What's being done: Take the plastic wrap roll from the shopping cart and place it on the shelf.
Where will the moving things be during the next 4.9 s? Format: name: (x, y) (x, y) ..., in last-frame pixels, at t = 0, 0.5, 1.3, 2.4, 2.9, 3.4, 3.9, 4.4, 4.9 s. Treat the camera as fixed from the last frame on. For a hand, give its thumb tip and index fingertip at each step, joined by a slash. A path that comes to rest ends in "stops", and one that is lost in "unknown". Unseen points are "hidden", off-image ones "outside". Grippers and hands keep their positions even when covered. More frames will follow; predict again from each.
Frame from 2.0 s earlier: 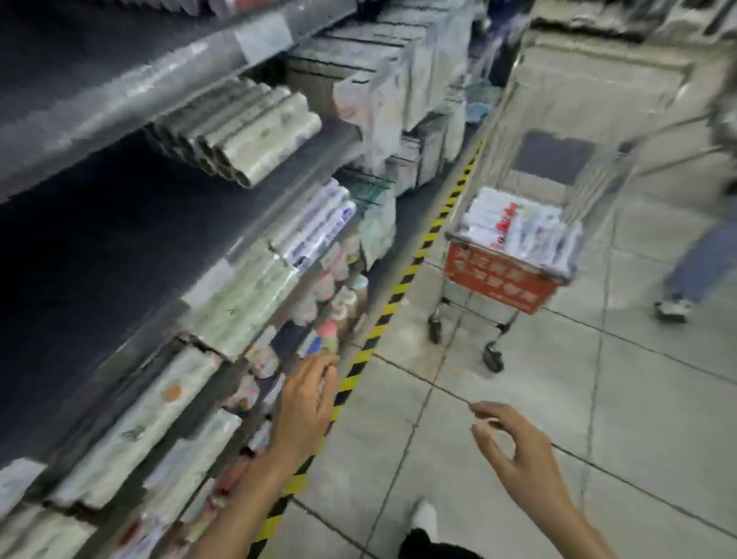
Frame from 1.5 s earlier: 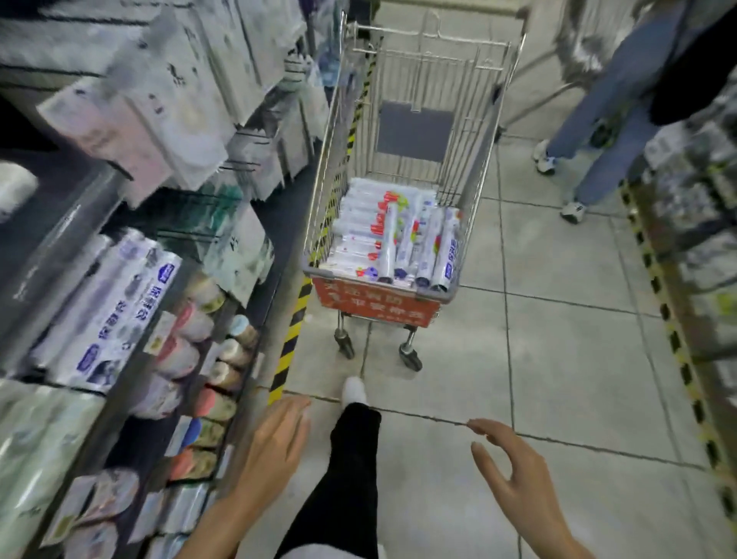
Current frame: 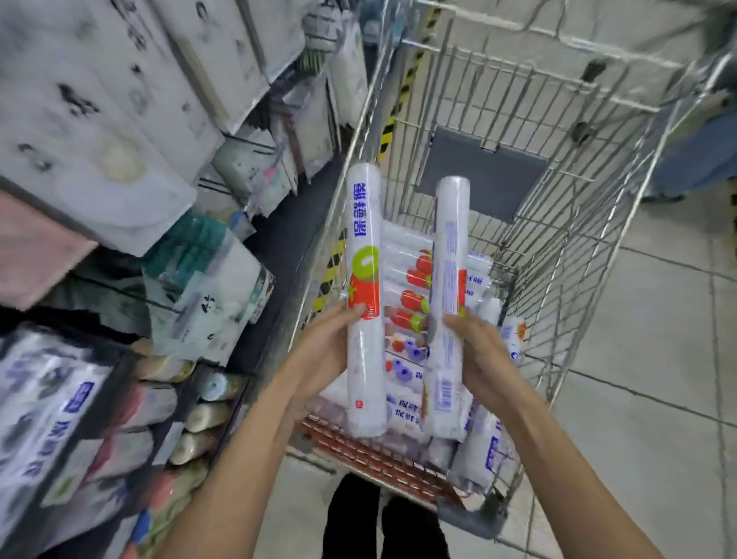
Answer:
slim white plastic wrap roll: (366, 300) outside hidden hidden hidden hidden hidden hidden hidden
slim white plastic wrap roll: (448, 307) outside hidden hidden hidden hidden hidden hidden hidden
left hand: (374, 305)/(384, 302) outside unknown
right hand: (439, 322)/(428, 310) outside unknown

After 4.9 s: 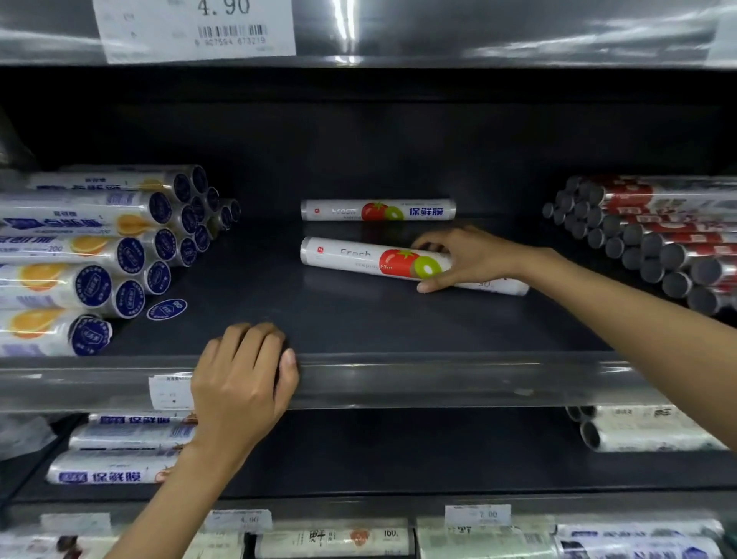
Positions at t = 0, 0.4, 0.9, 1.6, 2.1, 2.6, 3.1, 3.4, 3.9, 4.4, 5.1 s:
slim white plastic wrap roll: (412, 265) (410, 271) (383, 247) (381, 216) stops
left hand: (278, 337)/(270, 338) (278, 337)/(271, 336) (277, 339)/(272, 339) (283, 341)/(278, 341) (283, 341)/(278, 341) (290, 338)/(287, 332) outside outside outside outside outside
right hand: (416, 289)/(411, 251) (500, 303)/(485, 266) (463, 260)/(456, 235) (445, 223)/(451, 209) (440, 228)/(449, 207) (505, 257)/(505, 240) outside unknown

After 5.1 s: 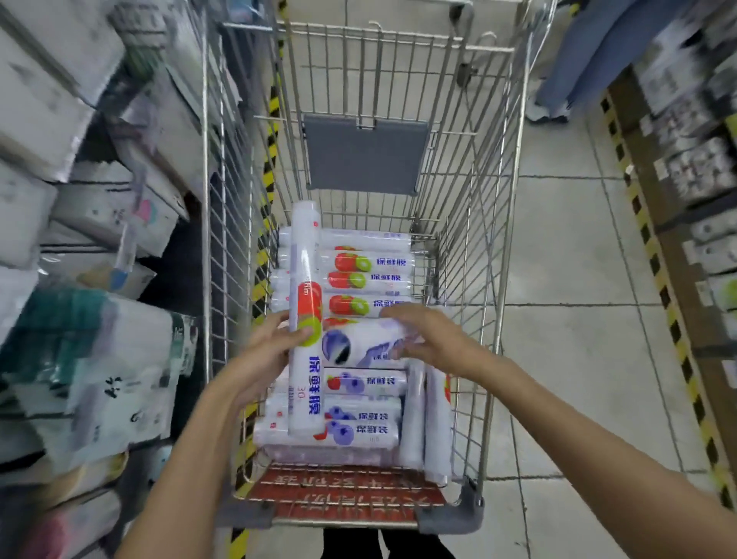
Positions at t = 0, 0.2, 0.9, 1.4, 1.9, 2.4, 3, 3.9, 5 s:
slim white plastic wrap roll: (306, 319) (239, 350) hidden hidden hidden hidden hidden hidden hidden
left hand: (323, 330)/(312, 314) (263, 374)/(261, 343) unknown
right hand: (387, 354)/(377, 319) (380, 299)/(360, 294) unknown

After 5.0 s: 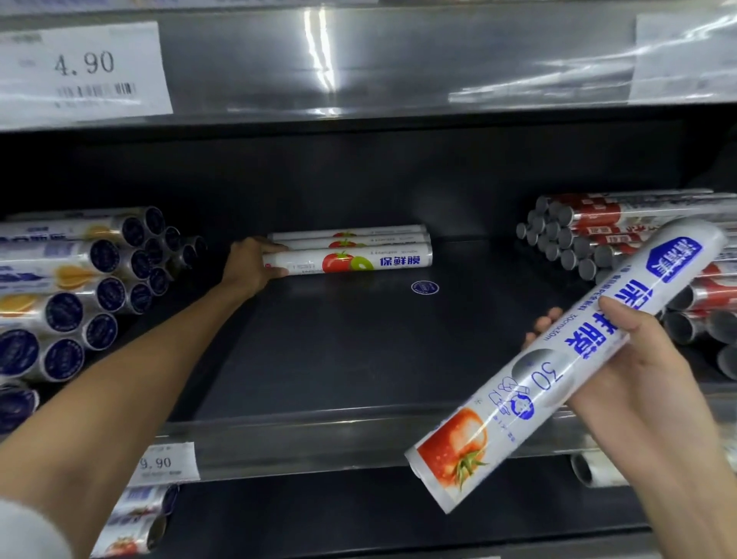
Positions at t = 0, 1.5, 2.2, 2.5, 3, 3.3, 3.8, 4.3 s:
slim white plastic wrap roll: (567, 360) (480, 272) (360, 301) (364, 309) (344, 270) stops
left hand: (285, 276)/(283, 249) (216, 399)/(214, 392) stops
right hand: (599, 299)/(576, 301) (447, 185)/(438, 228) (395, 291)/(393, 258) (447, 311)/(436, 292) (409, 277)/(408, 251) (432, 282)/(431, 254) (428, 277)/(421, 250) (433, 276)/(425, 248)

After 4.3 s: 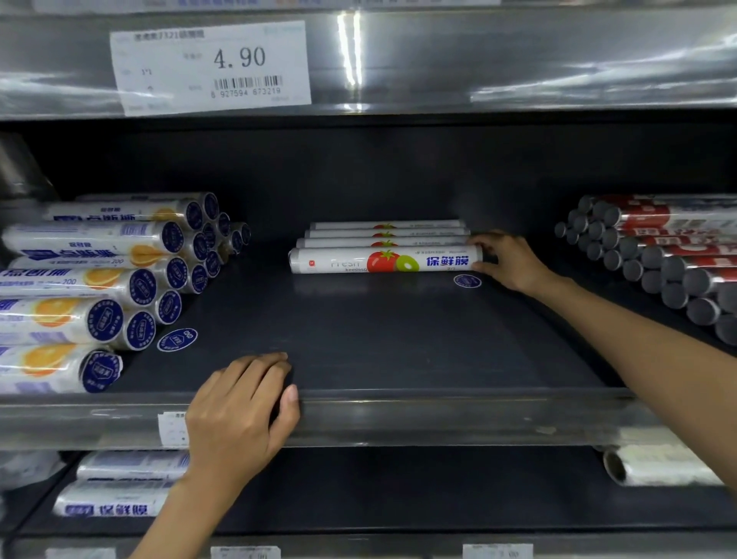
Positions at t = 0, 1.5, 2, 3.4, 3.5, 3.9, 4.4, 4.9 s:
left hand: (285, 372)/(279, 369) outside outside outside outside outside outside outside

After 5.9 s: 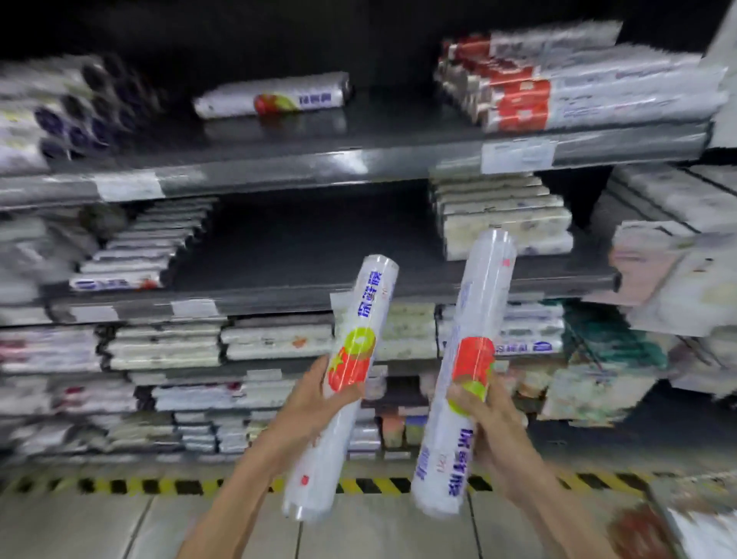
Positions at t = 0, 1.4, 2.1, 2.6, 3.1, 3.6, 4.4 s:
thick white plastic wrap roll: (343, 386) (312, 197) (305, 199) (295, 200) stops
thick white plastic wrap roll: (465, 371) (364, 249) (365, 243) (337, 227) (321, 218) (318, 206) (324, 205)
left hand: (367, 383)/(361, 359) (311, 206)/(313, 184) (305, 197)/(300, 178) (247, 281)/(240, 281) stops
right hand: (449, 397)/(448, 370) (338, 228)/(346, 239) (336, 229)/(346, 236) (320, 237)/(329, 224) (318, 221)/(322, 208) (345, 219)/(345, 195) (352, 211)/(358, 192)

